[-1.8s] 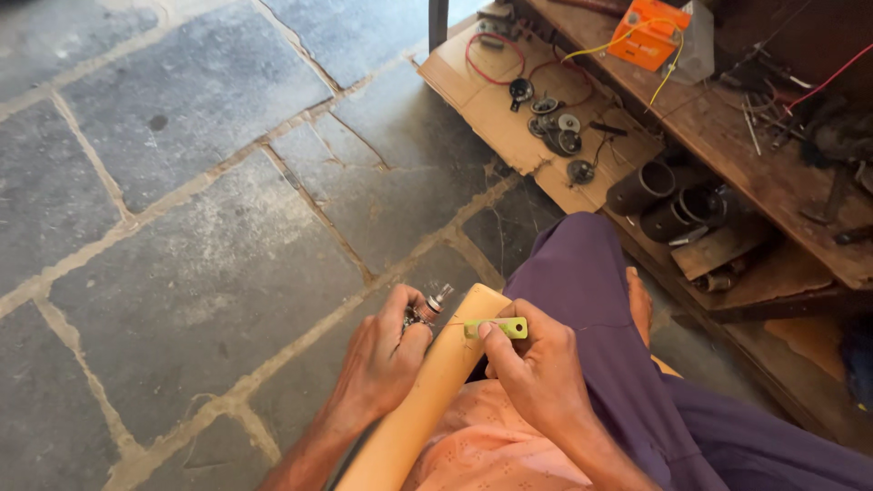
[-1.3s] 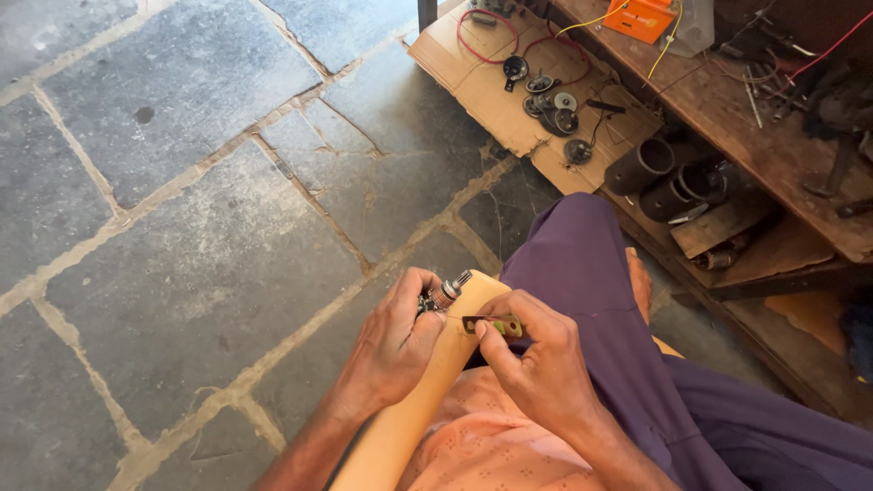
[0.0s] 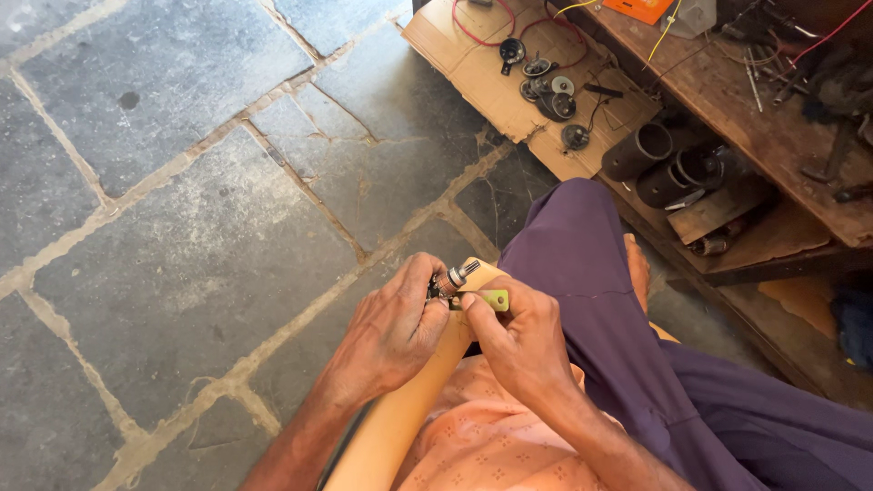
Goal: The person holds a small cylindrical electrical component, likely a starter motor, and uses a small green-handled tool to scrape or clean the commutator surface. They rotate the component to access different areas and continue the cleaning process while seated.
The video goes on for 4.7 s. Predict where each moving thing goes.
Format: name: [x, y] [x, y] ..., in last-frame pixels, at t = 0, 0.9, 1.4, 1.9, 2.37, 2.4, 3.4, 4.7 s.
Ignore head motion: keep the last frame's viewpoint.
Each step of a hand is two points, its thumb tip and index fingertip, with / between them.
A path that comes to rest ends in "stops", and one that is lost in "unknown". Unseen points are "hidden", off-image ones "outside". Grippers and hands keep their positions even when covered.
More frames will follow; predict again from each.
small green-handled scraper: [480, 300] [477, 304] [492, 301] [479, 304] [483, 300] [483, 300] [478, 302] [499, 306]
right hand: [474, 298]/[474, 307] [471, 298]/[470, 314] [482, 296]/[471, 310] [470, 301]/[464, 315] [473, 296]/[471, 309] [473, 296]/[471, 310] [469, 297]/[468, 324] [490, 300]/[477, 316]

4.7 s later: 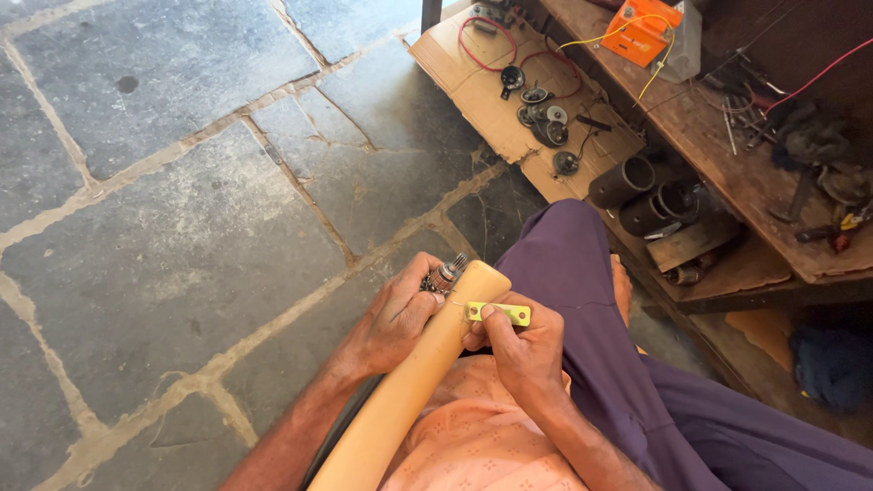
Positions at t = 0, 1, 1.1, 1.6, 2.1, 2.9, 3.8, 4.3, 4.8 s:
small green-handled scraper: [499, 314] [527, 309] [552, 314] hidden hidden [516, 310] [496, 304] [485, 305] [473, 307]
left hand: [431, 295]/[439, 285] [427, 295]/[434, 283] [428, 290]/[437, 282] [429, 282]/[440, 285] [446, 288]/[454, 269] [443, 295]/[437, 266] [445, 279]/[445, 273] [451, 280]/[449, 273] [453, 282]/[450, 273]
right hand: [490, 308]/[477, 322] [517, 300]/[516, 319] [541, 310]/[550, 333] [475, 319]/[485, 297] [470, 307]/[480, 300] [474, 313]/[484, 327] [497, 278]/[481, 279] [485, 306]/[472, 289] [483, 325]/[458, 297]

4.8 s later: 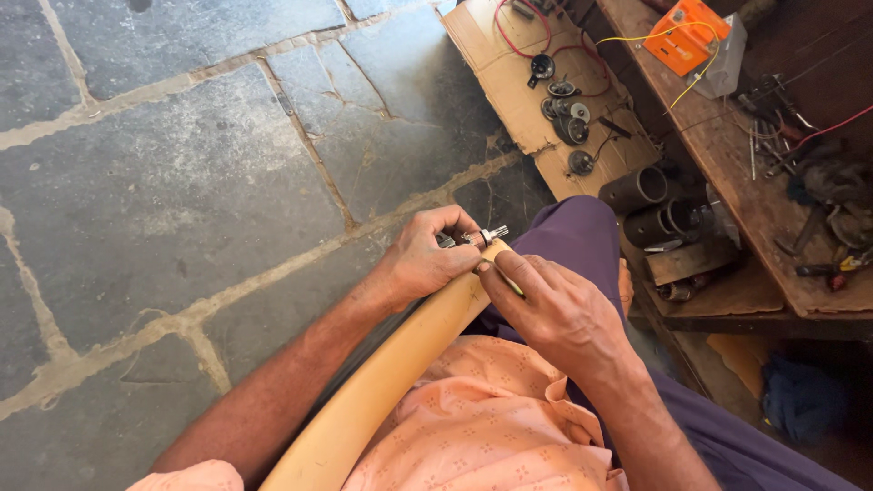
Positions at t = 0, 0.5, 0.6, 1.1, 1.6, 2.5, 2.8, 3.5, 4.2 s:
small motor armature: [462, 241] [464, 241] [463, 240] [463, 244] [465, 239] [463, 240] [464, 240] [480, 237] [526, 262]
small green-handled scraper: [503, 278] [512, 283] [518, 285] [502, 277] [531, 288] [520, 290] [519, 283] [587, 260] [570, 319]
left hand: [479, 252]/[476, 243] [477, 245]/[474, 241] [475, 245]/[474, 242] [476, 247]/[474, 243] [475, 246]/[473, 243] [474, 244]/[474, 241] [474, 246]/[474, 241] [484, 237]/[501, 230] [535, 271]/[547, 253]
right hand: [510, 298]/[490, 265] [532, 310]/[505, 273] [534, 313]/[509, 275] [520, 306]/[495, 270] [543, 312]/[515, 277] [540, 316]/[502, 279] [535, 296]/[505, 270] [589, 261]/[588, 244] [571, 283]/[551, 297]

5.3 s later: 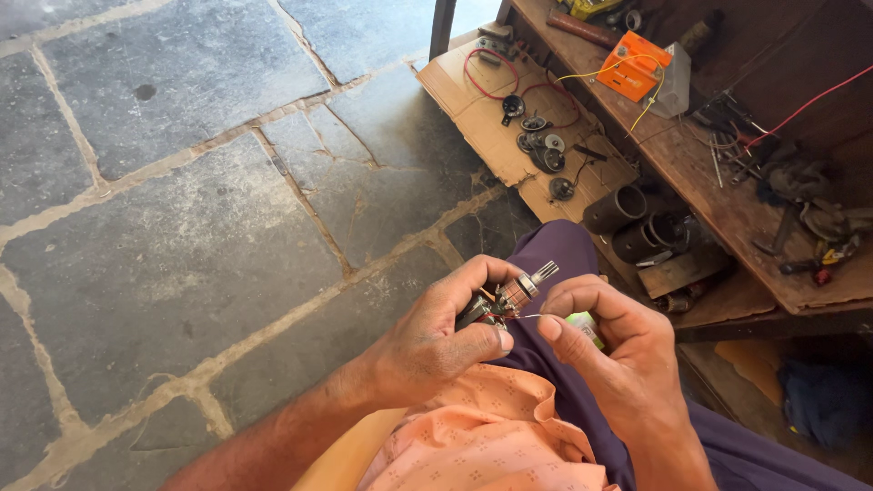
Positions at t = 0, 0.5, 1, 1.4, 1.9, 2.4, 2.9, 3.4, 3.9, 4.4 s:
small motor armature: [502, 301] [509, 307] [519, 312] [521, 311] [520, 309] [517, 311] [516, 311] [511, 301] [506, 297] [510, 304]
small green-handled scraper: [584, 329] [607, 337] [613, 337] [620, 336] [618, 338] [614, 338] [611, 342] [591, 350] [591, 358] [592, 365]
left hand: [501, 339]/[524, 287] [511, 347]/[528, 288] [514, 339]/[540, 301] [498, 333]/[545, 291] [520, 338]/[544, 295] [518, 349]/[542, 293] [521, 342]/[542, 288] [513, 333]/[530, 274] [502, 324]/[527, 275] [515, 334]/[545, 290]
right hand: [545, 325]/[550, 322] [559, 325]/[569, 325] [564, 312]/[574, 308] [570, 308]/[581, 302] [565, 307]/[580, 307] [560, 309]/[575, 305] [558, 307]/[572, 306] [533, 326]/[543, 313] [519, 339]/[526, 321] [536, 332]/[548, 325]

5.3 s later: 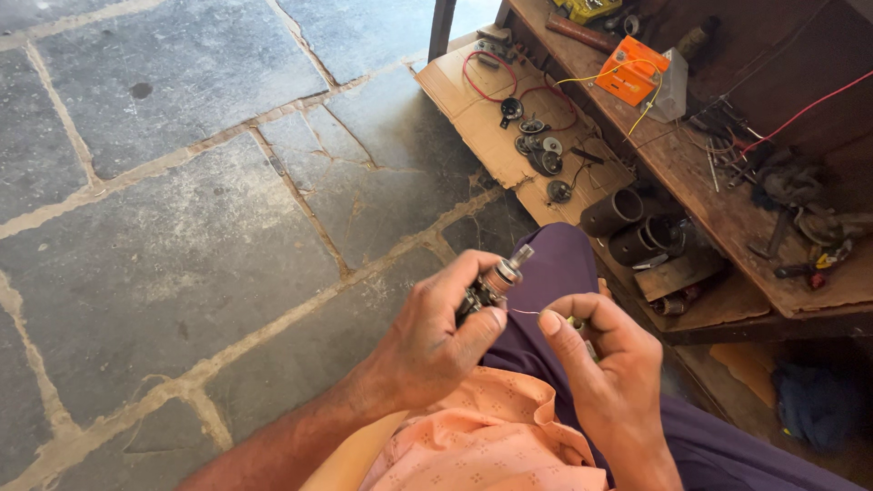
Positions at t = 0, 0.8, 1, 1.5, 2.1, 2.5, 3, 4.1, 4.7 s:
small motor armature: [487, 288] [456, 288] stops
small green-handled scraper: [574, 323] [557, 356] [605, 315] [502, 310] [494, 314] [493, 314] [491, 314] [509, 324] [488, 318]
left hand: [493, 310]/[502, 281] [456, 305]/[461, 276] [456, 308]/[463, 276] [452, 309]/[462, 275] [455, 305]/[461, 277] [453, 301]/[461, 275] stops
right hand: [548, 320]/[549, 319] [537, 317]/[529, 316] [601, 298]/[609, 272] [507, 325]/[487, 300] [490, 336]/[470, 314] [511, 338]/[500, 318] [482, 330]/[470, 312] [497, 335]/[489, 316] [486, 334]/[475, 315]

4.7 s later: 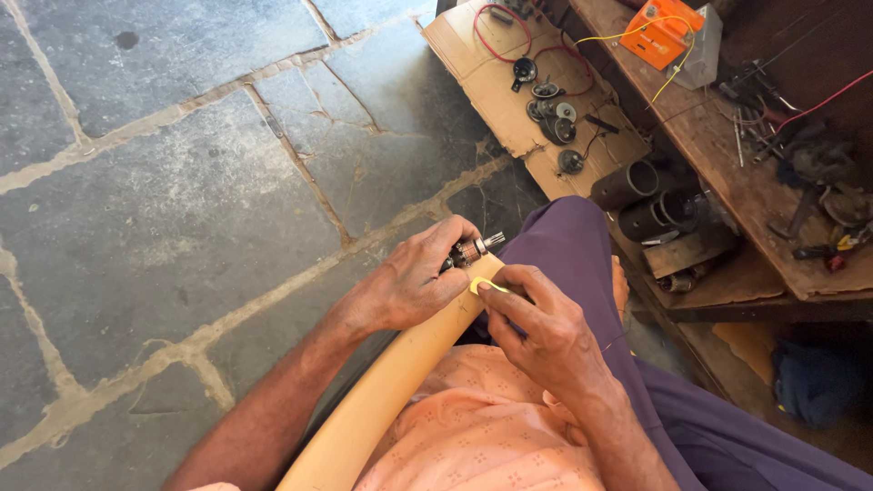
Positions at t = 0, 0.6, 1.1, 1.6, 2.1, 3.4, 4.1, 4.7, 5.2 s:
small motor armature: [460, 255] [460, 256] [460, 257] [460, 256] [458, 256] [435, 259] [454, 247] [445, 268] [447, 269]
small green-handled scraper: [496, 289] [500, 288] [517, 296] [497, 294] [494, 286] [527, 306] [527, 323] [499, 275] [504, 280]
right hand: [493, 307]/[484, 286] [490, 306]/[481, 284] [502, 306]/[498, 289] [491, 317]/[483, 293] [484, 305]/[475, 282] [504, 308]/[509, 302] [515, 301]/[507, 314] [510, 287]/[503, 263] [502, 298]/[486, 268]

